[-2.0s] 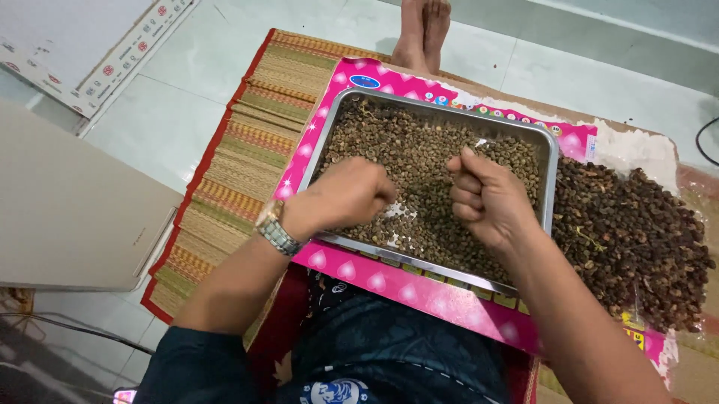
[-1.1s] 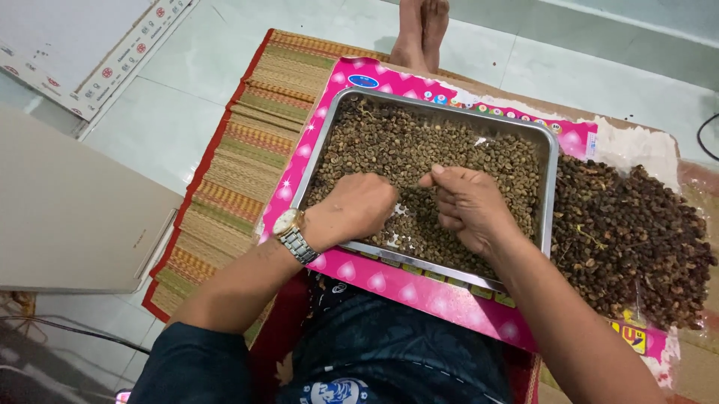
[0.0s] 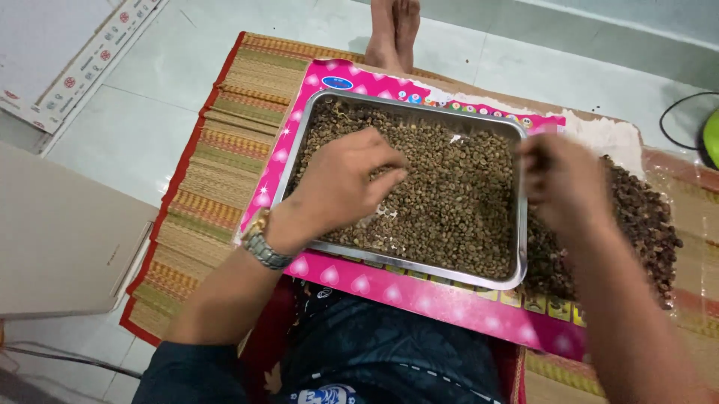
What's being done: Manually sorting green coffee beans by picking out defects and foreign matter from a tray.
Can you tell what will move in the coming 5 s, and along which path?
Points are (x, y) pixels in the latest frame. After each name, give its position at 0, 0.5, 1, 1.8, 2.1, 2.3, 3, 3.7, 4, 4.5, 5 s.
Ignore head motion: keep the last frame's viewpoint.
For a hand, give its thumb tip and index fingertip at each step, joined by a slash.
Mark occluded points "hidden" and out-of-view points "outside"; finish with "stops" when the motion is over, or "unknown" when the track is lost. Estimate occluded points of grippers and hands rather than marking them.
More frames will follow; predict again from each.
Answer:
left hand: (405, 174)/(404, 168) (368, 187)/(371, 184) (379, 215)/(381, 216) (350, 196)/(355, 193) (347, 203)/(361, 199) (358, 219)/(370, 218) (356, 216)/(358, 219) (371, 205)/(370, 209) (364, 231)/(363, 230) (383, 190)/(384, 193) (361, 237)/(360, 229)
right hand: (533, 142)/(520, 153) (612, 134)/(596, 138) (418, 211)/(412, 196) (378, 228)/(383, 226) (380, 228)/(383, 218) (411, 184)/(410, 186) (403, 185)/(400, 192) (433, 162)/(414, 177) (425, 171)/(408, 187) (415, 172)/(396, 195) (443, 164)/(419, 186)

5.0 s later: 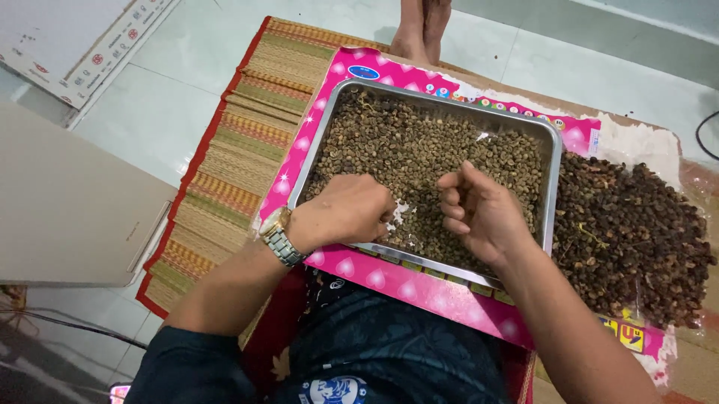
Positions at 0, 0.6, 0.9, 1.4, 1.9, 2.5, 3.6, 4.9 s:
left hand: (380, 231)/(378, 223) (393, 195)/(394, 196) (385, 208)/(391, 208) (381, 210)/(384, 211) (440, 182)/(437, 186) (390, 213)/(390, 212) (388, 228)/(387, 229) (388, 204)/(388, 203)
right hand: (469, 161)/(442, 182) (470, 161)/(443, 180) (467, 163)/(443, 180) (463, 165)/(440, 182) (457, 156)/(432, 182) (488, 159)/(452, 173) (490, 159)/(454, 173) (480, 164)/(441, 179)

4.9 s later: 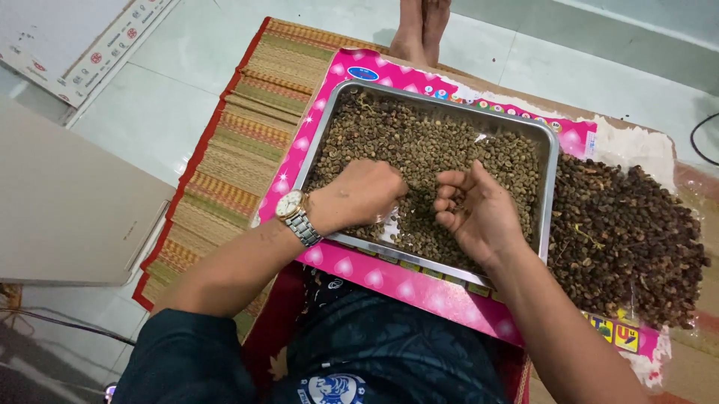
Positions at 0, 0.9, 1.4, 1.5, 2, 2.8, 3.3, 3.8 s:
smartphone with lit screen: (110, 394) (110, 394) (110, 394) (110, 394) (110, 394) outside outside (113, 390)
left hand: (388, 201)/(388, 201) (369, 184)/(376, 183) (348, 213)/(349, 216) (373, 247)/(368, 240) (168, 210)/(165, 203) (136, 358)/(106, 395) outside (130, 367)/outside
right hand: (478, 162)/(440, 177) (649, 141)/(615, 149) unknown

